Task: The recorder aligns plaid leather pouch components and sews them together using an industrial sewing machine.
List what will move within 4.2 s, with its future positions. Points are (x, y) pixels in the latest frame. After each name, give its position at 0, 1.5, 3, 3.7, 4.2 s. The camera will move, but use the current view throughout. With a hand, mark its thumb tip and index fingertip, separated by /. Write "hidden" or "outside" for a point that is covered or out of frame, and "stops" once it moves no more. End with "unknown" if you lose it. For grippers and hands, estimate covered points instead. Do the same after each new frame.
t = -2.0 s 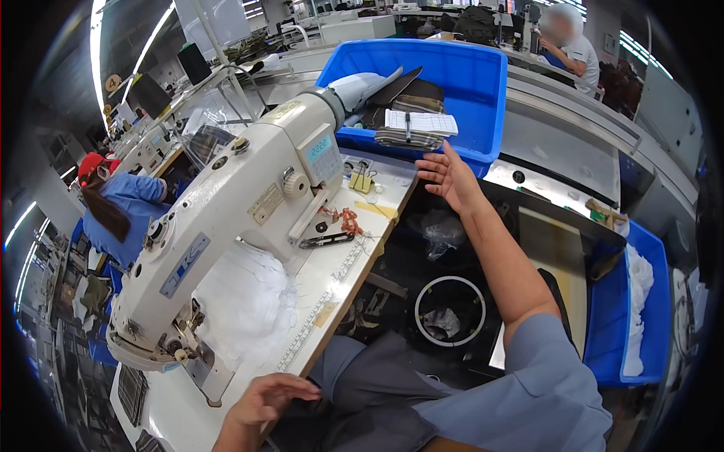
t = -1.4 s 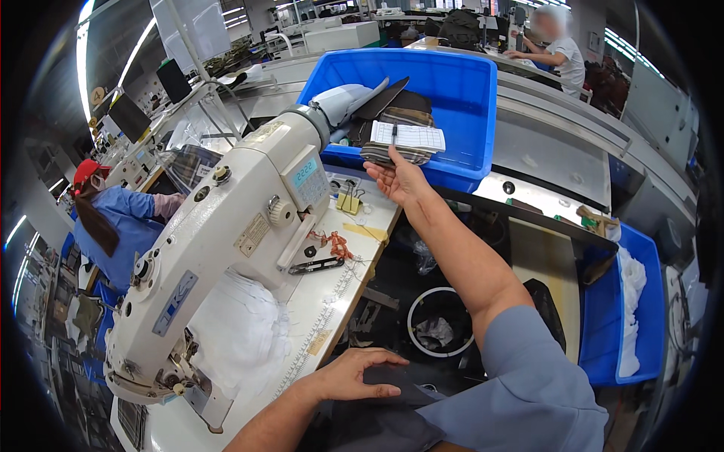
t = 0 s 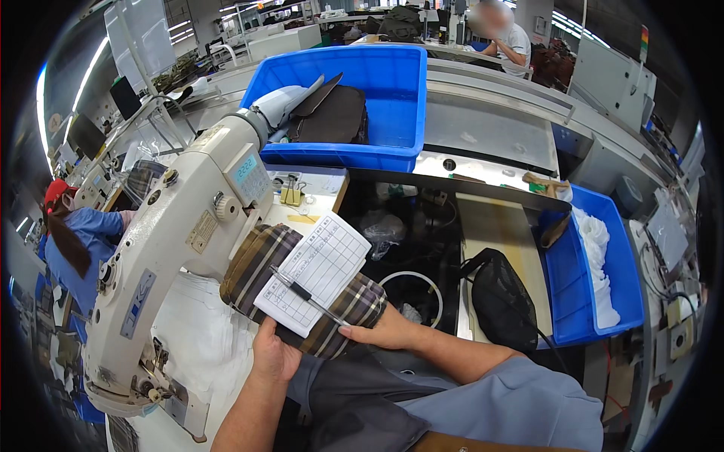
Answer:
stack of plaid pouch pieces: (303, 292) (313, 317) (258, 337) (201, 336) (205, 349)
white paper form with clipped pen: (312, 273) (471, 219) (489, 229) stops
left hand: (270, 303)/(291, 288) (282, 314)/(299, 307) (247, 370)/(231, 317) (194, 377)/(170, 364) (197, 380)/(169, 368)
right hand: (341, 335)/(329, 291) (468, 230)/(464, 221) (319, 330)/(301, 320) (235, 329)/(230, 286) (236, 341)/(232, 296)

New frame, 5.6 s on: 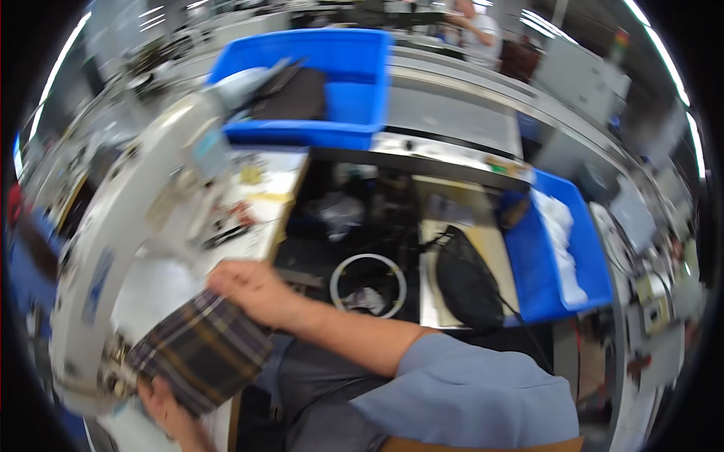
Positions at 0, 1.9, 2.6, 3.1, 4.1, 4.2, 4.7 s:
stack of plaid pouch pieces: (204, 350) (227, 383) (244, 405) (257, 413) (265, 415) (262, 411) (228, 418)
left hand: (153, 378)/(142, 359) (172, 393)/(171, 375) (185, 422)/(173, 411) (195, 425)/(201, 411) (225, 430)/(225, 411) (223, 428)/(220, 413) (193, 447)/(193, 426)
right hand: (210, 279)/(210, 291) (227, 374)/(223, 354) (239, 396)/(227, 385) (241, 361)/(238, 375) (230, 394)/(224, 388) (231, 374)/(230, 383) (253, 414)/(247, 416)

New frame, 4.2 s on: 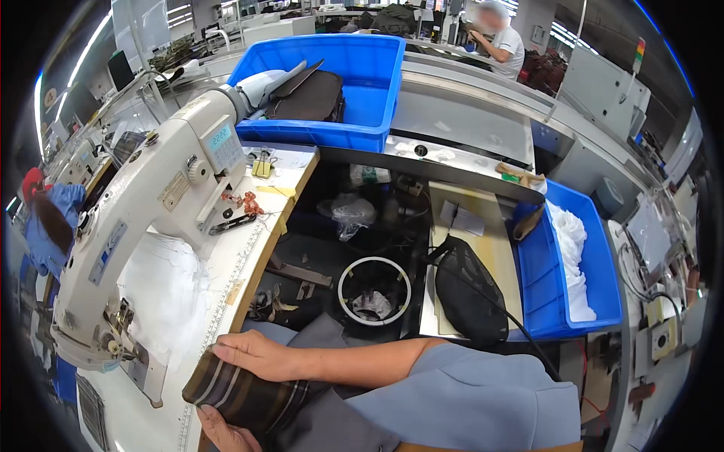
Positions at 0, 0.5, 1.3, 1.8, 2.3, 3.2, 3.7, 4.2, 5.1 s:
stack of plaid pouch pieces: (243, 392) (210, 395) (239, 384) (220, 379) (224, 379) (254, 388) (263, 395) stops
left hand: (203, 403)/(206, 391) (172, 417)/(178, 400) (207, 435)/(216, 419) (212, 437)/(206, 413) (214, 431)/(214, 410) (247, 428)/(239, 412) (215, 418)/(229, 400) (216, 419)/(228, 404) (251, 411)/(231, 398)
right hand: (215, 350)/(215, 361) (231, 392)/(227, 394) (236, 319)/(235, 339) (248, 349)/(239, 357) (268, 314)/(250, 345) (259, 320)/(248, 327) (266, 320)/(267, 331) (265, 324)/(265, 333) (263, 351)/(260, 346)

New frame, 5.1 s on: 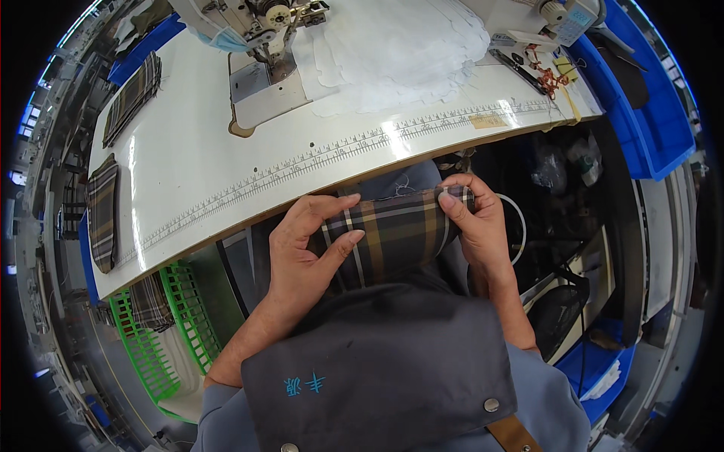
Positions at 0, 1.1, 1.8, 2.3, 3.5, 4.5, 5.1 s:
stack of plaid pouch pieces: (396, 235) (391, 251) (396, 253) (396, 250) (394, 253) (393, 256) (384, 258)
left hand: (358, 236)/(355, 204) (371, 252)/(370, 227) (377, 257)/(383, 229) (365, 260)/(361, 252) (368, 251)/(368, 239) (363, 252)/(359, 246) (341, 243)/(344, 247)
right hand: (441, 196)/(439, 187) (420, 243)/(418, 221) (419, 251)/(422, 225) (422, 247)/(415, 236) (417, 242)/(412, 227) (418, 238)/(414, 235) (423, 223)/(424, 227)

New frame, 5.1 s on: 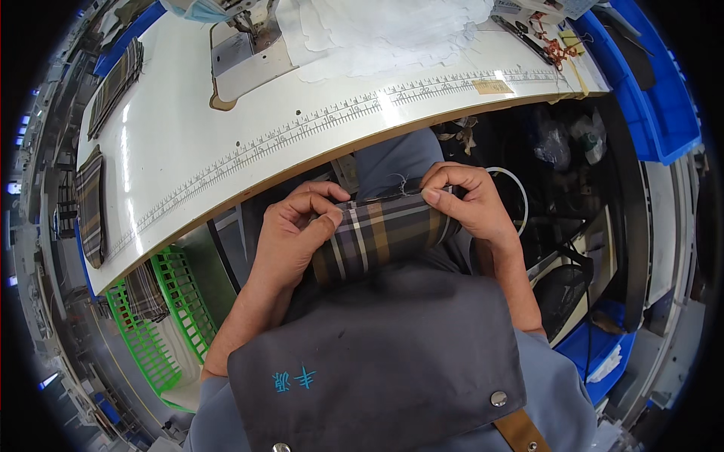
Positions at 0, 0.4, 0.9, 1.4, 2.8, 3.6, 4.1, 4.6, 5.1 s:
stack of plaid pouch pieces: (382, 235) (382, 230) (384, 228) (383, 227) (376, 229) (381, 233) (384, 234) (392, 216) (404, 209)
left hand: (335, 219)/(339, 223) (328, 215)/(332, 219) (341, 212)/(344, 210) (343, 209)/(348, 206) (354, 240)/(373, 222) (354, 216)/(348, 189) (330, 205)/(341, 203) (326, 198)/(348, 194) (344, 216)/(354, 205)
right hand: (423, 197)/(425, 201) (427, 191)/(428, 197) (430, 192)/(431, 198) (431, 190)/(431, 196) (396, 206)/(399, 202) (409, 211)/(410, 207) (415, 206)/(418, 206) (418, 179)/(421, 188) (457, 166)/(443, 169)

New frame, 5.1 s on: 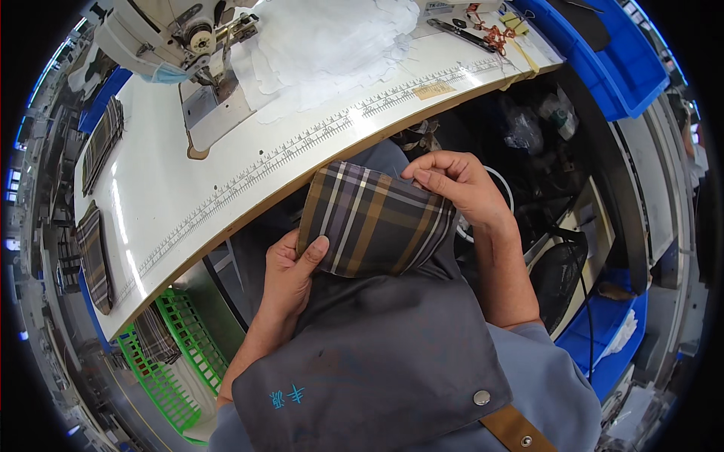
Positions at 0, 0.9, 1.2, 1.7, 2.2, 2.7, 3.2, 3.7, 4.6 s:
stack of plaid pouch pieces: (376, 223) (369, 232) (356, 233) (336, 214) (331, 179) (299, 164) (247, 179) (250, 182) (259, 181)
left hand: (321, 239)/(330, 227) (288, 248)/(305, 230) (270, 256)/(286, 233) (244, 244)/(256, 217) (241, 217)/(246, 186) (224, 216)/(221, 191) (177, 230)/(169, 207) (192, 209)/(174, 174) (207, 191)/(205, 176)
right hand: (417, 173)/(406, 178) (419, 185)/(410, 196) (429, 158)/(398, 179) (425, 148)/(384, 153) (412, 132)/(383, 124) (377, 105)/(353, 93) (309, 113)/(298, 100) (322, 130)/(311, 109) (324, 116)/(313, 109)

